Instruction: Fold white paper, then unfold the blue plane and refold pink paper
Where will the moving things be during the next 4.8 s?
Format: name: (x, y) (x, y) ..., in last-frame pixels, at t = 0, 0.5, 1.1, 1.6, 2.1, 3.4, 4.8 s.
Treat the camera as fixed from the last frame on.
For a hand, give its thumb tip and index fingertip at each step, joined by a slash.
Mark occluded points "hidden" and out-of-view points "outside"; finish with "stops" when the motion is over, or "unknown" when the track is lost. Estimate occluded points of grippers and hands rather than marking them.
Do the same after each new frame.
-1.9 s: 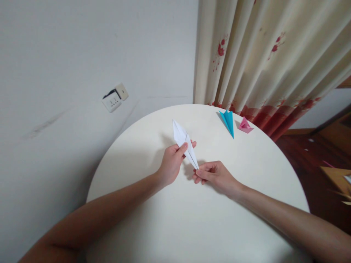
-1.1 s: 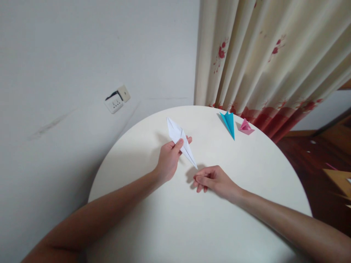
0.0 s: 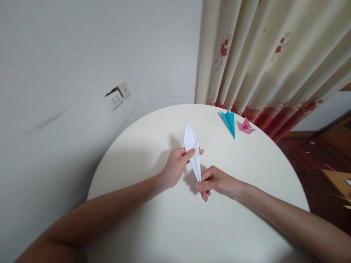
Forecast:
white origami paper crane: (192, 150) (194, 152) (197, 160) (200, 156) (204, 153) (209, 153) (205, 161)
left hand: (197, 149)/(200, 148) (198, 152)/(203, 153) (190, 142)/(200, 146) (204, 162)/(205, 164) (201, 158)/(199, 156) (204, 168)/(208, 159) (203, 160)/(201, 165)
right hand: (196, 187)/(202, 195) (199, 173)/(193, 179) (198, 176)/(195, 185) (203, 160)/(205, 168) (206, 157)/(209, 158) (206, 158)/(203, 160) (205, 159)/(206, 164)

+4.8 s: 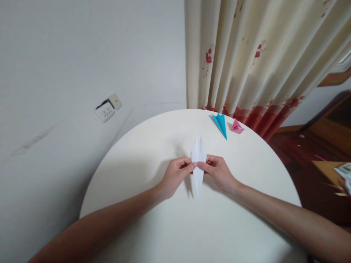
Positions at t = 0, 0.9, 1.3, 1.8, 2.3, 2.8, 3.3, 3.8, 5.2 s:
white origami paper crane: (199, 164) (189, 154) (190, 153) (194, 161) (196, 162) (200, 160) (197, 158) (196, 159) (198, 164)
left hand: (197, 164)/(195, 169) (189, 156)/(187, 164) (191, 157)/(192, 165) (195, 163)/(186, 145) (193, 159)/(187, 156) (202, 170)/(197, 162) (196, 165)/(195, 162) (195, 162)/(192, 166) (197, 166)/(196, 172)
right hand: (199, 163)/(200, 168) (192, 177)/(194, 185) (193, 173)/(194, 184) (201, 165)/(202, 152) (200, 163)/(204, 152) (200, 165)/(208, 160) (202, 161)/(209, 153) (199, 161)/(202, 169) (196, 166)/(199, 165)

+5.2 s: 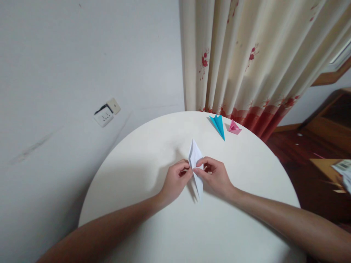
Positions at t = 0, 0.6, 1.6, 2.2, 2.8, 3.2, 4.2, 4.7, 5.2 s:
white origami paper crane: (196, 167) (192, 164) (187, 162) (196, 177) (200, 183) (198, 182) (195, 175) (189, 180) (188, 183)
left hand: (195, 168)/(195, 175) (194, 166)/(195, 164) (190, 163)/(191, 168) (201, 176)/(200, 181) (204, 183)/(198, 190) (204, 181)/(197, 189) (199, 174)/(201, 177) (200, 174)/(201, 178) (198, 175)/(200, 184)
right hand: (194, 169)/(197, 167) (196, 166)/(197, 170) (189, 183)/(190, 196) (198, 164)/(197, 171) (213, 147)/(209, 155) (195, 175)/(193, 177) (207, 154)/(209, 155) (203, 160)/(205, 162) (207, 172)/(202, 169)

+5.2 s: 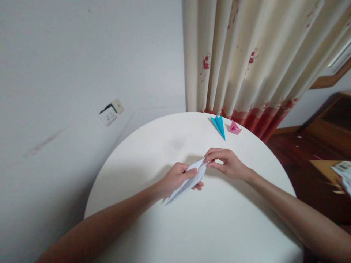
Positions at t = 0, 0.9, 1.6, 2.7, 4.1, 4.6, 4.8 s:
white origami paper crane: (190, 178) (188, 172) (185, 174) (189, 173) (195, 169) (196, 165) (196, 166)
left hand: (199, 170)/(202, 179) (196, 163)/(198, 169) (196, 163)/(196, 169) (191, 157)/(193, 166) (194, 174)/(194, 168) (196, 169)/(196, 164) (196, 166)/(193, 168)
right hand: (208, 167)/(203, 165) (203, 161)/(200, 163) (201, 158)/(198, 159) (195, 169)/(203, 157) (200, 173)/(196, 163) (199, 166)/(198, 166) (198, 163)/(200, 168)

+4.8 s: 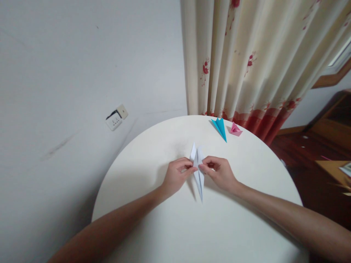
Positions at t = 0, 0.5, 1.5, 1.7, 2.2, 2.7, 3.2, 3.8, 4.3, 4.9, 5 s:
white origami paper crane: (197, 168) (198, 168) (197, 169) (197, 169) (198, 168) (196, 161) (197, 168) (199, 173) (200, 180) (198, 185) (196, 186)
left hand: (198, 168)/(195, 171) (199, 168)/(195, 168) (195, 163)/(194, 167) (195, 164)/(193, 169) (195, 165)/(194, 163) (197, 167)/(197, 157) (196, 166)/(198, 156) (197, 168)/(200, 169) (200, 167)/(197, 176) (199, 167)/(196, 181) (199, 168)/(194, 180)
right hand: (199, 165)/(202, 170) (199, 165)/(203, 166) (199, 169)/(198, 168) (199, 167)/(201, 170) (201, 165)/(203, 164) (200, 168)/(197, 160) (197, 175)/(195, 160) (200, 167)/(200, 169) (200, 166)/(202, 173) (198, 170)/(204, 179) (198, 173)/(205, 181)

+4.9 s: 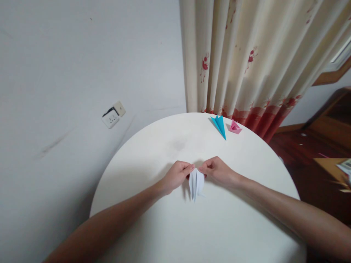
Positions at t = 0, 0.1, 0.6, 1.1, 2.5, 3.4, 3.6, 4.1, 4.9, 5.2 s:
white origami paper crane: (196, 183) (194, 184) (193, 171) (197, 161) (195, 158) (195, 168) (200, 160) (204, 130) stops
left hand: (198, 165)/(195, 179) (198, 166)/(193, 178) (200, 172)/(197, 174) (187, 159)/(186, 154) (192, 161)/(192, 158) (196, 171)/(193, 170) (193, 169)/(192, 160) (188, 159)/(192, 161) (190, 165)/(193, 153) (193, 168)/(195, 156)
right hand: (197, 168)/(203, 177) (197, 170)/(204, 179) (199, 163)/(202, 170) (201, 159)/(205, 164) (202, 159)/(203, 161) (199, 168)/(202, 170) (204, 157)/(205, 160) (207, 130)/(208, 130) (204, 164)/(196, 154) (200, 166)/(193, 156)

